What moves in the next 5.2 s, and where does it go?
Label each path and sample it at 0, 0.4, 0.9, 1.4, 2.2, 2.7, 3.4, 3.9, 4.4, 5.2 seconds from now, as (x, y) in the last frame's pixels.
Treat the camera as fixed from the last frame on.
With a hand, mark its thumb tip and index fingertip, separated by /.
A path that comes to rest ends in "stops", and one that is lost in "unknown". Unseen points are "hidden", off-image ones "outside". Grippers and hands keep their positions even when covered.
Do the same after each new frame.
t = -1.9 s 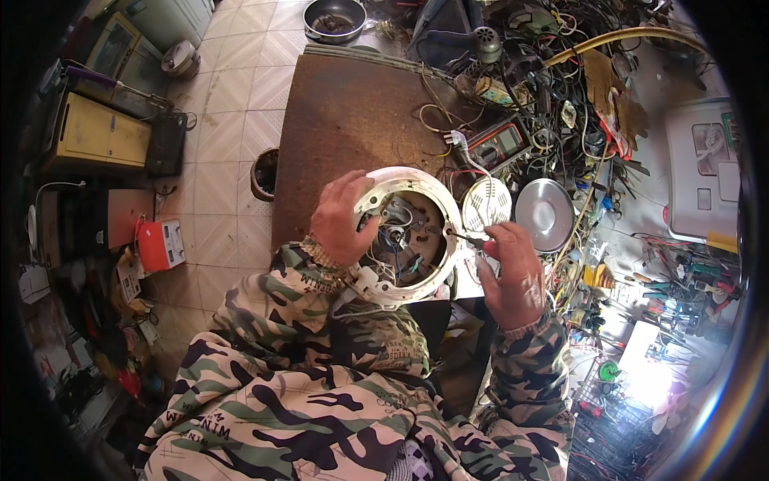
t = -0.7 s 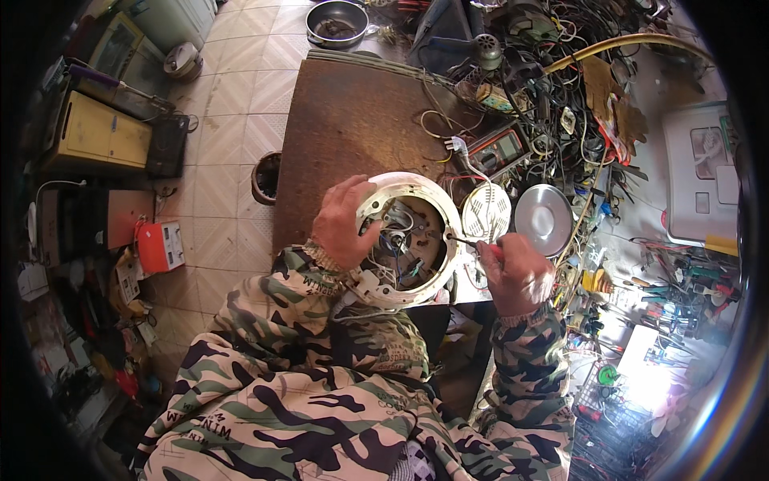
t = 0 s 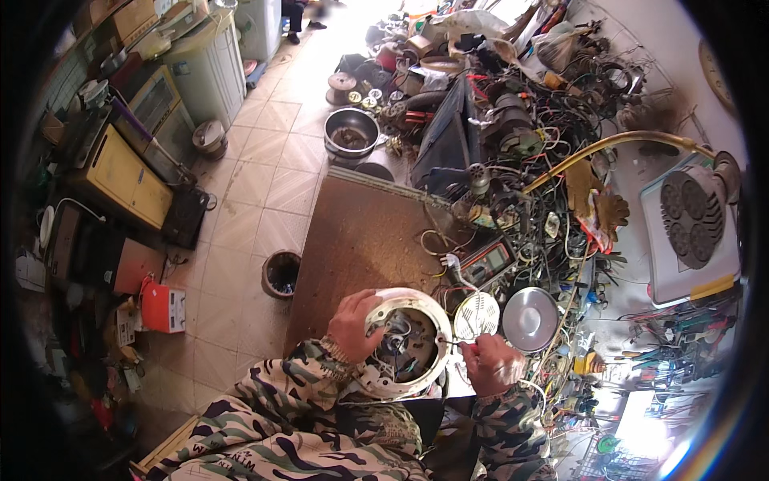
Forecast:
red-handled screwdriver: (469, 348) (461, 346) (459, 345) (465, 346) (511, 380) (489, 306) (487, 305) (520, 284) (525, 266) (525, 266)
white round vented cover: (477, 317) (477, 317) (477, 317) (477, 317) (477, 317) (477, 317) (477, 317) (496, 303) (533, 311) (514, 345)
white rice cooker body: (402, 343) (401, 343) (400, 341) (402, 342) (395, 344) (385, 340) (393, 341) stops
left hand: (379, 330)/(374, 298) (380, 328)/(378, 297) (375, 325)/(375, 296) (375, 326)/(375, 296) (367, 326)/(370, 297) (357, 323)/(359, 295) (365, 324)/(368, 296) stops
right hand: (463, 348)/(476, 352) (461, 352)/(474, 352) (461, 350)/(472, 350) (463, 351)/(474, 347) (513, 375)/(506, 374) (490, 311)/(498, 299) (480, 308)/(478, 293) (509, 294)/(508, 283) (561, 299)/(558, 293) (545, 335)/(540, 323)

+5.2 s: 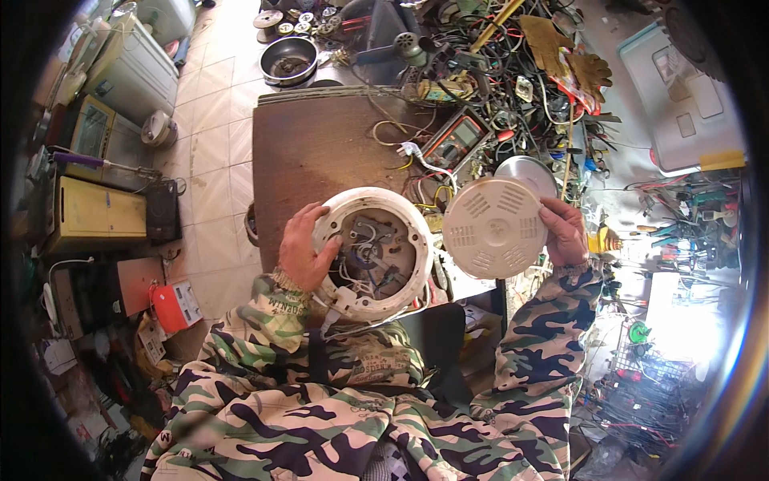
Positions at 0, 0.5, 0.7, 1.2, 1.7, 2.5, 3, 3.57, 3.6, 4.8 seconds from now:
white round vented cover: (495, 228) (391, 282) (408, 293) (359, 279) (364, 256) (376, 257) stops
left hand: (332, 238)/(321, 209) (319, 291)/(320, 278) (308, 290)/(310, 276) (352, 265)/(351, 258) (328, 267)/(332, 260) (329, 262)/(330, 255) (329, 266)/(319, 238) (333, 280)/(328, 236) (337, 287)/(331, 238) (342, 306)/(334, 246)
right hand: (543, 211)/(534, 197) (453, 244)/(439, 238) (451, 254)/(442, 255) (360, 233)/(358, 227) (427, 255)/(435, 233) (410, 256)/(428, 228) (409, 260)/(421, 231) (406, 269)/(422, 235) stops

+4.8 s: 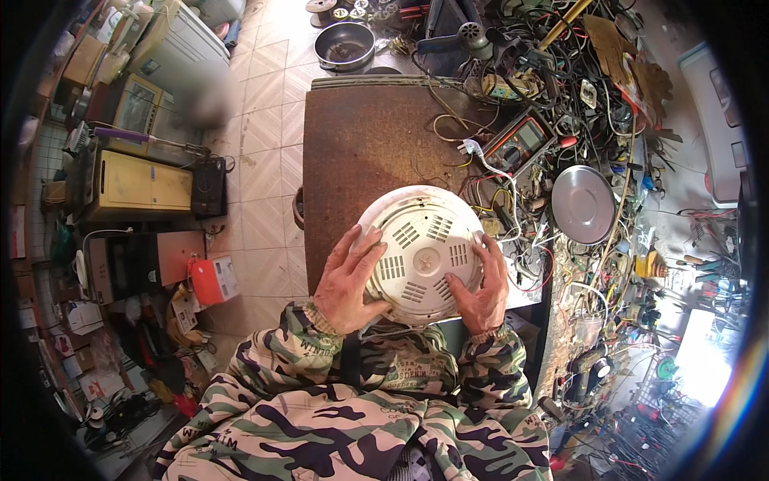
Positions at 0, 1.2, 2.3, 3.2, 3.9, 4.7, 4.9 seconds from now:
left hand: (384, 306)/(383, 245) (388, 302)/(388, 237) (396, 306)/(394, 237) (389, 302)/(399, 231) (382, 284)/(383, 271) (386, 283)/(387, 270) (388, 281)/(390, 268)
right hand: (451, 278)/(475, 245) (447, 289)/(470, 246) (446, 287)/(469, 256) (437, 297)/(464, 257) (484, 299)/(486, 298) (500, 249)/(503, 249) (505, 251)/(508, 250)

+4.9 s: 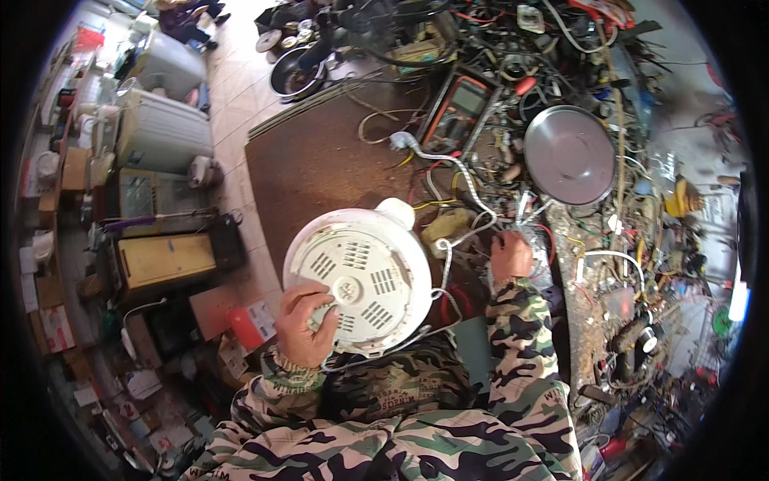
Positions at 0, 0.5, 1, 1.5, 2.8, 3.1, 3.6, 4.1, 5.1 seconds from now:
left hand: (332, 312)/(326, 300) (329, 315)/(324, 303) (312, 286)/(294, 252) (323, 215)/(319, 208) (334, 211)/(330, 202) (322, 203)/(318, 200) (254, 284)/(256, 281) (312, 334)/(317, 327) (324, 315)/(328, 312)
right hand: (494, 237)/(499, 234) (490, 232)/(496, 225) (478, 249)/(482, 247) (469, 219)/(474, 216) (486, 343)/(493, 336) (493, 314)/(499, 309) (484, 294)/(490, 291) (452, 304)/(459, 296) (623, 297)/(628, 295)

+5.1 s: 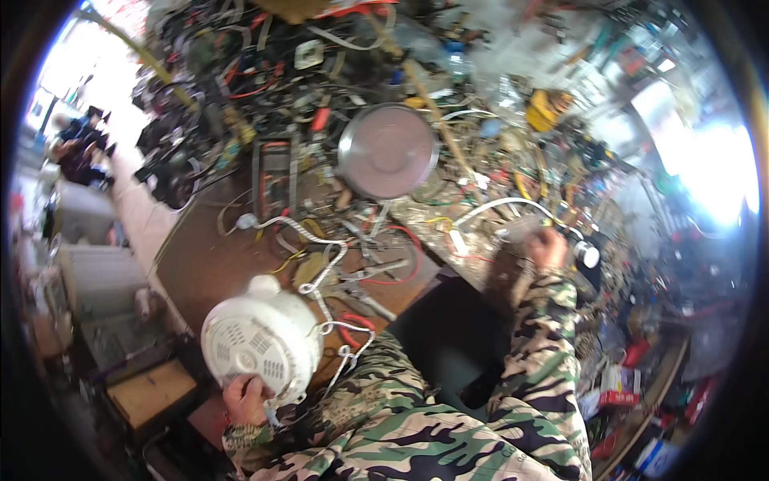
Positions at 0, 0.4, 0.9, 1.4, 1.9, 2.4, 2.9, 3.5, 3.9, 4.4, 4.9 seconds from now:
red-handled screwdriver: (320, 120) (320, 120) (320, 120) (320, 120) (329, 115) (329, 113) (331, 119) (334, 127) (330, 124) (311, 324) (267, 423)
round metal lid: (387, 150) (387, 150) (408, 160) (528, 165) stops
left hand: (254, 376)/(258, 374) (259, 377)/(265, 374) (261, 377)/(267, 376) (265, 378)/(271, 378) (273, 385)/(274, 381) (276, 386)/(276, 381) (277, 387)/(278, 381) (281, 386)/(281, 379) (281, 383)/(281, 376) (279, 384)/(279, 377) (271, 397)/(275, 387)
right hand: (538, 236)/(543, 231) (491, 213)/(489, 213) (446, 188)/(443, 190) (446, 167)/(440, 166) (328, 123)/(344, 124) (332, 121)/(342, 116) (336, 119)/(346, 107) (341, 133)/(344, 113) (332, 136)/(337, 124) (366, 283)/(380, 260) (330, 401)/(345, 379)

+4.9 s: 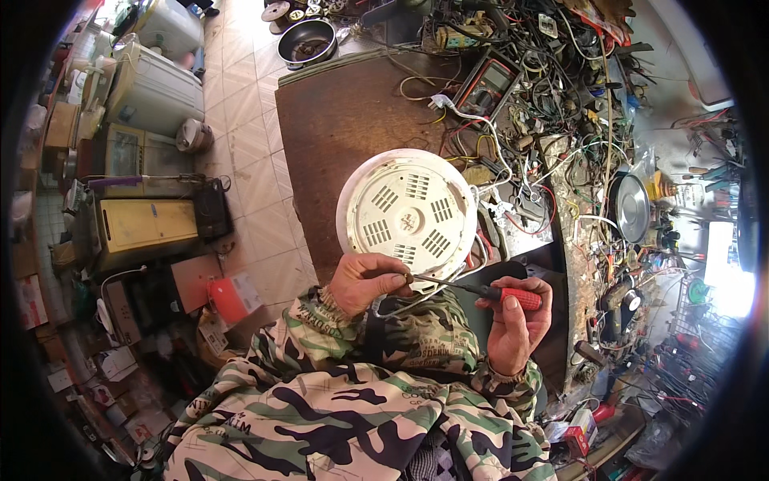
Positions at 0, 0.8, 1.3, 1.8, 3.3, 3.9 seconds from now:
red-handled screwdriver: (499, 295) (478, 325) (476, 310) (476, 303) (457, 296) (447, 298)
left hand: (396, 281)/(406, 271) (401, 302)/(407, 288) (429, 278)/(435, 269) (429, 280)/(433, 268) (432, 280)/(434, 270) (437, 285)/(438, 255)
right hand: (511, 297)/(523, 282) (480, 329)/(502, 314) (471, 314)/(487, 302) (471, 306)/(485, 293) (458, 300)/(469, 293) (444, 305)/(462, 291)

